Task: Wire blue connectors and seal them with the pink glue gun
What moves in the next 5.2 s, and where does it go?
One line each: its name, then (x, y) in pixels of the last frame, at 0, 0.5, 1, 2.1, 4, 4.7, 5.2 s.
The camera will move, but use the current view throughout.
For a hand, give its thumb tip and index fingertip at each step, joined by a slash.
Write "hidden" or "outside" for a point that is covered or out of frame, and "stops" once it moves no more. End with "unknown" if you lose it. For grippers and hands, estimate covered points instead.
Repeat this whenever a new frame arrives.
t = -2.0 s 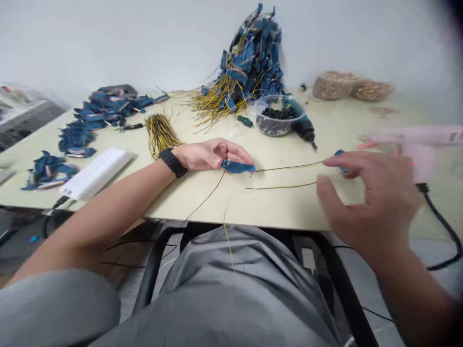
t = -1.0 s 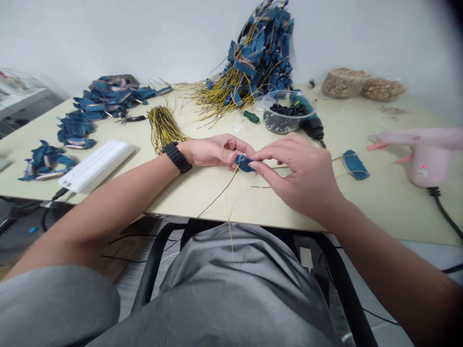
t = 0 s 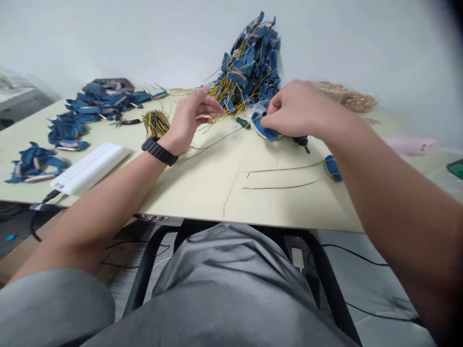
blue connector with yellow wires: (265, 127) (257, 151) (250, 151) (259, 158) stops
single yellow wire: hidden hidden hidden hidden (152, 99) (183, 159) (185, 174)
left hand: (217, 81)/(217, 110) (253, 157)/(244, 137) (261, 168)/(245, 153) (205, 132)/(203, 127) (209, 59)/(208, 66) (236, 154)/(217, 161) (233, 162)/(224, 169)
right hand: (271, 126)/(270, 130) (257, 149)/(257, 146) (255, 156)/(253, 154) (268, 131)/(273, 137) (251, 122)/(254, 131) (222, 153)/(233, 154) (223, 158)/(234, 160)

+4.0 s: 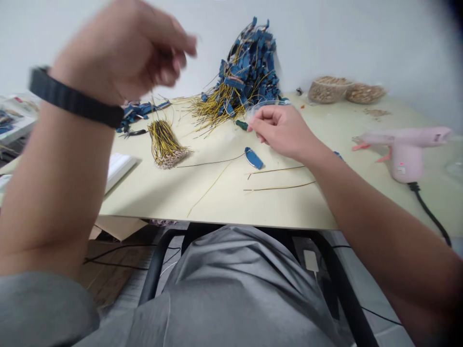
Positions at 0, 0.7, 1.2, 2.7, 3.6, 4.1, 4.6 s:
single yellow wire: (154, 111) (183, 165) (186, 179) (198, 174) (224, 149) (210, 142) (214, 152)
left hand: (204, 69)/(204, 75) (234, 157)/(216, 165) (232, 165)/(224, 172) (223, 162)/(223, 168) (206, 163)/(211, 164) (194, 154)/(196, 160) (174, 170)/(165, 174)
right hand: (249, 125)/(252, 133) (221, 157)/(232, 157) (222, 162)/(234, 163) (247, 149)/(242, 154) (239, 145)/(240, 148) (244, 134)/(251, 139) (252, 143)/(261, 141)

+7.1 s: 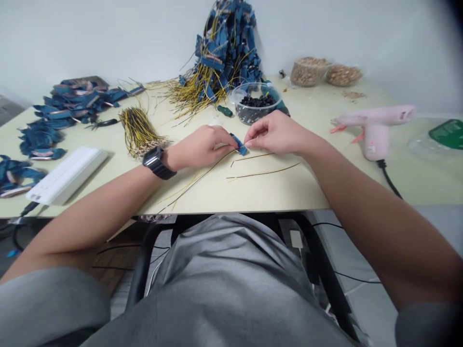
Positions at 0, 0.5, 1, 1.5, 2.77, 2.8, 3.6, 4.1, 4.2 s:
single yellow wire: (197, 174) (197, 175) (194, 178) (194, 179) (185, 184) (185, 184) (180, 184) stops
left hand: (234, 147)/(240, 153) (232, 150)/(238, 154) (234, 151)/(236, 156) (235, 150)/(236, 155) (235, 149)/(233, 153) stops
right hand: (243, 147)/(246, 147) (238, 151)/(246, 149) (240, 150)/(245, 149) (238, 151)/(244, 149) (241, 153)/(243, 156) (241, 152)/(243, 156) (241, 149)/(241, 154) stops

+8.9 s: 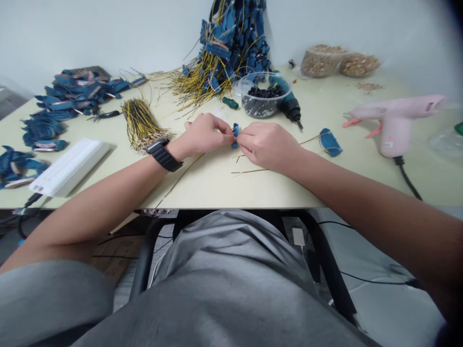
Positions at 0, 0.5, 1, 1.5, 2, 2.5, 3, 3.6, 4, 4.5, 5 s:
blue connector with yellow wires: (236, 136) (235, 135) (235, 135) (235, 136) (234, 140) (232, 143) (234, 130) (235, 119) (235, 120) (237, 120) (235, 105)
right hand: (242, 144)/(239, 151) (242, 143)/(238, 150) (241, 143)/(238, 150) (242, 141)/(235, 144) (240, 137)/(232, 145) (237, 139)/(231, 143) (243, 130)/(240, 133) (234, 120)/(242, 124) (245, 119)/(244, 126) (243, 116)/(236, 118) (242, 110)/(241, 108)

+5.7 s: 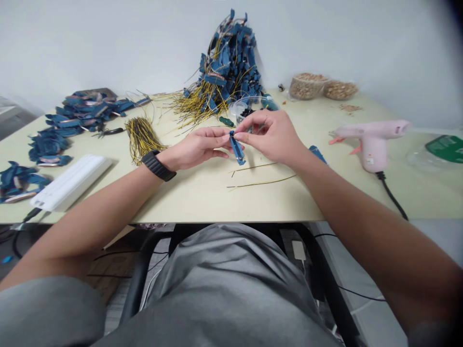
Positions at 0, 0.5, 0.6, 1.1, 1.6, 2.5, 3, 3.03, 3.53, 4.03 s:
blue connector with yellow wires: (237, 148) (234, 148) (235, 148) (236, 141) (236, 133) (236, 131) (238, 126) stops
left hand: (237, 138)/(237, 145) (235, 136)/(234, 137) (234, 134)/(235, 136) (237, 163)/(240, 133) (237, 153)/(235, 122) (241, 146)/(239, 124) (241, 140)/(242, 122) stops
right hand: (228, 135)/(235, 136) (229, 141)/(237, 142) (229, 141)/(237, 142) (229, 136)/(239, 138) (232, 130)/(242, 131) (230, 135)/(242, 135) (231, 136)/(245, 133) stops

